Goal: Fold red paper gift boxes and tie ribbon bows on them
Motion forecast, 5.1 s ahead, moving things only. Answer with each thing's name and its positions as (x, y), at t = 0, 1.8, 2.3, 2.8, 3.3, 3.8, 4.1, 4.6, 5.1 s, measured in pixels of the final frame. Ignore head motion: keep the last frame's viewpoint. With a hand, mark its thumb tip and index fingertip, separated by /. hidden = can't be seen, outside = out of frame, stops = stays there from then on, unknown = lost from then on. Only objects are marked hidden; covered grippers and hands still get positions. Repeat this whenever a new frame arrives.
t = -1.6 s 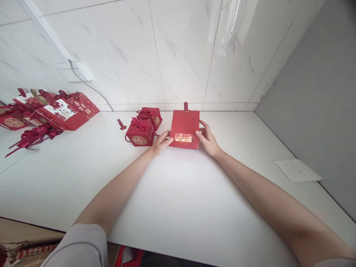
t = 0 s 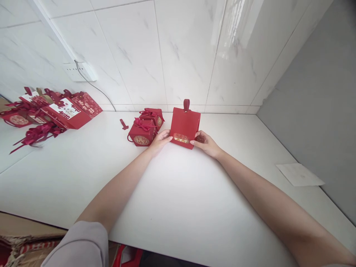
red gift box with strap tab and gold label: (185, 128) hidden hidden outside outside hidden hidden hidden hidden
red hexagonal gift box with ribbon bow and red cord: (142, 133) (142, 133) (142, 133) (142, 133) (148, 131) (180, 160) (185, 168) (189, 170) (186, 174)
right hand: (191, 142)/(195, 138) (203, 138)/(203, 140) (204, 140)/(203, 143) (199, 140)/(199, 142) (194, 139)/(195, 142) (205, 127)/(195, 131) (198, 132)/(195, 135) (201, 167)/(204, 161) (204, 162)/(200, 166)

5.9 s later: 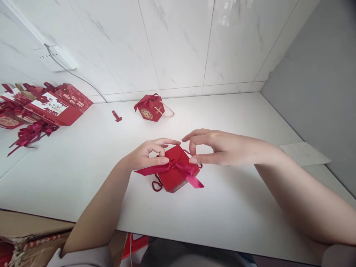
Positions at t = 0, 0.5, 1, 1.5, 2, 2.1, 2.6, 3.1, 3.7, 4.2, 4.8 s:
red hexagonal gift box with ribbon bow and red cord: (176, 168) (182, 165) (177, 168) (180, 165) (179, 165) (179, 165) (180, 165) (181, 164) (181, 164) stops
left hand: (169, 160)/(161, 167) (169, 164)/(167, 166) (170, 156)/(175, 162) (173, 157)/(164, 162) (176, 168)/(162, 163) (176, 168)/(161, 163) (176, 169)/(161, 164) (177, 170)/(163, 164) (177, 169)/(165, 164) (177, 169)/(164, 163) (174, 152)/(166, 160)
right hand: (194, 163)/(197, 164) (193, 144)/(192, 144) (176, 161)/(174, 163) (193, 152)/(196, 151) (198, 165)/(201, 168) (197, 164)/(200, 170) (191, 153)/(196, 161) (192, 152)/(195, 160) (213, 166)/(210, 176) (214, 167)/(219, 175) (197, 165)/(202, 163)

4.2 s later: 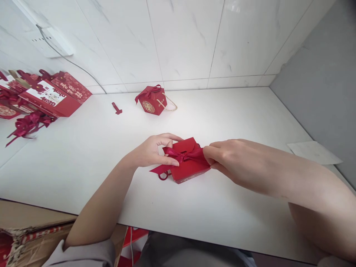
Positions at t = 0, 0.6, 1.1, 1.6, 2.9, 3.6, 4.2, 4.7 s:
left hand: (181, 165)/(166, 158) (178, 147)/(169, 156) (175, 154)/(168, 155) (176, 157)/(168, 159) (175, 145)/(171, 145) (174, 140)/(171, 140) (173, 160)/(162, 171) (170, 167)/(161, 176)
right hand: (220, 164)/(225, 173) (204, 161)/(208, 160) (201, 164)/(195, 163) (196, 160)/(204, 166) (194, 151)/(193, 157) (200, 147)/(198, 153) (201, 151)/(197, 155) (200, 151)/(198, 155)

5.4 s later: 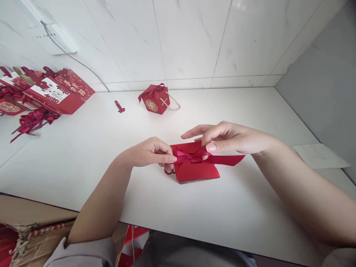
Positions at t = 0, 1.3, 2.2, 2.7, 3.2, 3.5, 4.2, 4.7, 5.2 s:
red hexagonal gift box with ribbon bow and red cord: (194, 162) (198, 159) (195, 160) (197, 160) (197, 160) (197, 160) (195, 158) (189, 154) (186, 151)
left hand: (177, 161)/(173, 169) (176, 169)/(168, 175) (167, 135)/(165, 147) (190, 154)/(193, 155) (191, 155)/(192, 156) (191, 155)/(192, 156) (183, 146)/(174, 156) (185, 148)/(169, 158) (184, 142)/(171, 158)
right hand: (205, 152)/(203, 160) (204, 146)/(205, 153) (200, 149)/(207, 156) (199, 149)/(202, 156) (203, 152)/(213, 153) (201, 149)/(214, 148) (213, 147)/(213, 151) (212, 156)/(229, 162) (189, 175)/(206, 186)

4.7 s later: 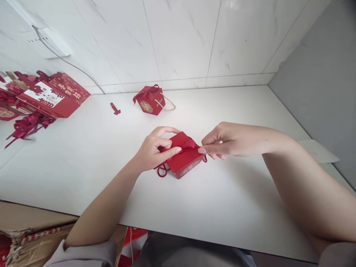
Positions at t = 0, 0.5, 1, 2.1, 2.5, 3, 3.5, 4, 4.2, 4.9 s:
left hand: (179, 149)/(163, 159) (178, 142)/(165, 158) (180, 149)/(168, 156) (187, 157)/(165, 155) (181, 156)/(165, 161) (177, 149)/(170, 162) (178, 147)/(179, 158) (177, 146)/(176, 160) (177, 144)/(179, 155) (175, 152)/(171, 159)
right hand: (204, 156)/(221, 161) (182, 175)/(199, 185) (196, 149)/(205, 159) (184, 142)/(195, 151) (188, 148)/(196, 149) (189, 164)/(195, 165) (195, 156)/(195, 160) (195, 157)/(199, 162) (194, 156)/(199, 162) (206, 155)/(209, 158)

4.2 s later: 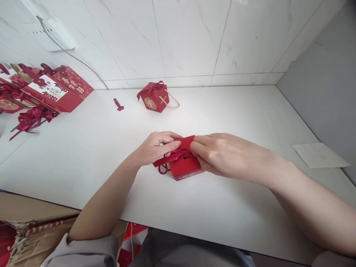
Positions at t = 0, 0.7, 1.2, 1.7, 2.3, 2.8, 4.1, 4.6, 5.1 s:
left hand: (181, 143)/(183, 154) (180, 151)/(175, 157) (178, 155)/(167, 160) (178, 144)/(165, 154) (180, 151)/(181, 153) (180, 150)/(176, 154) (175, 150)/(178, 151) (180, 156)/(178, 146) (181, 158)/(174, 152)
right hand: (199, 155)/(204, 161) (211, 154)/(214, 158) (207, 151)/(208, 158) (202, 155)/(214, 163) (208, 151)/(216, 162) (209, 155)/(214, 167) (208, 143)/(209, 146) (200, 153)/(199, 151) (198, 152)/(205, 158)

